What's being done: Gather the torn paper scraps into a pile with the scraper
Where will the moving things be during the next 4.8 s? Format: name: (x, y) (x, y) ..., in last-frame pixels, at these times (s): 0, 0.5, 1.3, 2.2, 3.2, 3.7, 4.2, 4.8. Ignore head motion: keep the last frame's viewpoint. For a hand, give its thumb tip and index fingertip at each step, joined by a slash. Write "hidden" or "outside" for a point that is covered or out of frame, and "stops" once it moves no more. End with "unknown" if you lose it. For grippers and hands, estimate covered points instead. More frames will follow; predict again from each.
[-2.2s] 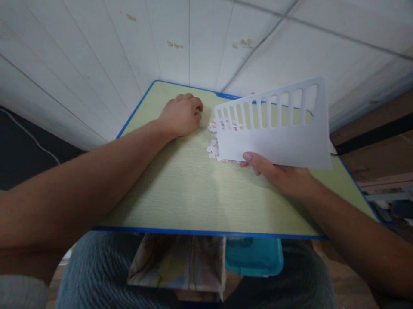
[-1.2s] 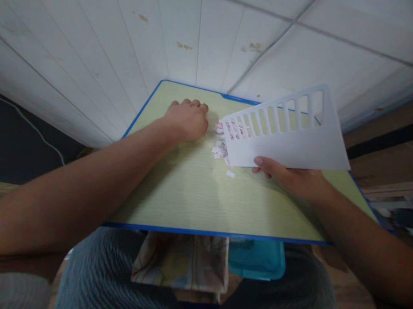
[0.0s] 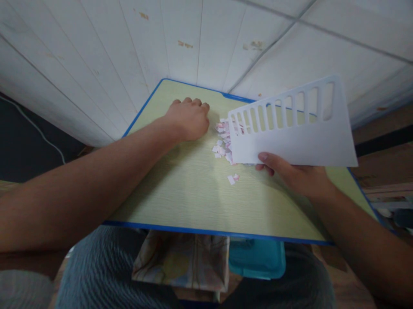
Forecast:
white slotted plastic scraper: (298, 129) (303, 125) (289, 132) (279, 143) (293, 138) (290, 135) (269, 168) (277, 156)
pile of torn paper scraps: (226, 140) (226, 140) (227, 140) (234, 139) (235, 139) (239, 139) stops
right hand: (254, 155)/(263, 169) (258, 149)/(264, 166) (250, 161)/(261, 175) (257, 176)/(269, 182) (265, 173)/(278, 172) (261, 168)/(274, 169) (261, 205)/(275, 207) (268, 193)/(277, 191)

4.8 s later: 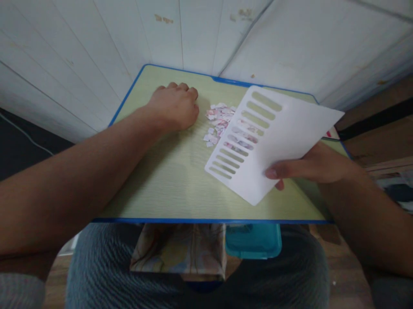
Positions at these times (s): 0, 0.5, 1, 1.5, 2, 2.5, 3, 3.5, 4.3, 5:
white slotted plastic scraper: (268, 140) (292, 105) (301, 101) (323, 86) (297, 100) (290, 107) (293, 107) (281, 116) (300, 107) (237, 178)
right hand: (260, 179)/(269, 176) (252, 136)/(263, 149) (266, 129)/(274, 137) (271, 114)/(273, 136) (260, 122)/(269, 140) (256, 132)/(267, 145) (254, 132)/(270, 146) (252, 145)/(265, 153) (270, 137)/(280, 130) (229, 189)/(214, 188)

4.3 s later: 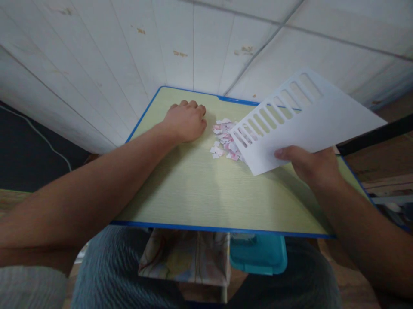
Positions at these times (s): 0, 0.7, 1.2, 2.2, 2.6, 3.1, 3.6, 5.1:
white slotted plastic scraper: (299, 124) (242, 187) (286, 181) (234, 243) (247, 193) (210, 213) (404, 131) (309, 121)
left hand: (203, 120)/(204, 115) (199, 114)/(204, 113) (201, 115)/(207, 111) (211, 115)/(209, 110) (212, 115)/(209, 112) (212, 116)/(211, 111) (201, 115)/(206, 112) (198, 116)/(202, 113)
right hand: (273, 150)/(282, 144) (235, 197)/(221, 195) (270, 200)/(268, 202) (228, 247)/(206, 240) (231, 220)/(222, 216) (210, 238)/(194, 238) (328, 179)/(317, 160) (262, 143)/(265, 163)

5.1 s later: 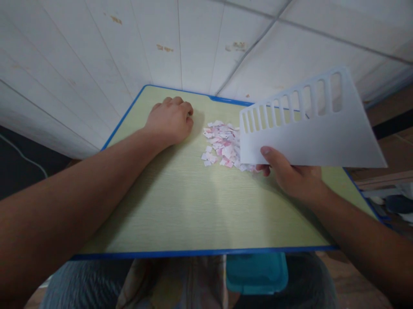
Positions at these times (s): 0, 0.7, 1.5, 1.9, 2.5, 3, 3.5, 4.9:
white slotted plastic scraper: (310, 125) (304, 130) (302, 133) (301, 134) (295, 140) (299, 129) (284, 145) (289, 131)

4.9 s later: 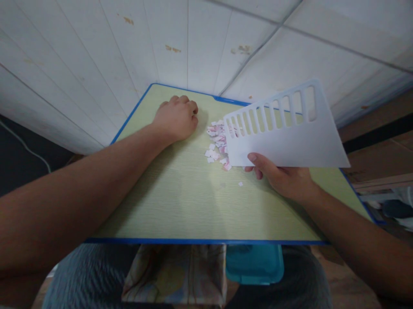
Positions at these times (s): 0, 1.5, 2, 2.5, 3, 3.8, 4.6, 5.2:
white slotted plastic scraper: (288, 131) hidden (300, 136) (297, 128) (290, 136) (310, 120) (293, 128) (291, 129)

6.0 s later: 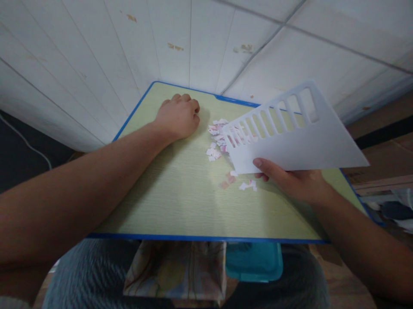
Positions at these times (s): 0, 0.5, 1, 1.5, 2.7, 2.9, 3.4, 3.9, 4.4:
white slotted plastic scraper: (294, 135) (299, 129) (281, 147) (266, 177) (280, 143) (270, 155) (269, 160) (271, 154) (266, 171)
right hand: (251, 159)/(264, 177) (253, 154)/(268, 173) (253, 183)/(267, 190) (255, 219)/(272, 228) (260, 181)/(270, 185) (256, 196)/(268, 200) (260, 201)/(271, 205) (260, 191)/(269, 189) (260, 211)/(270, 214)

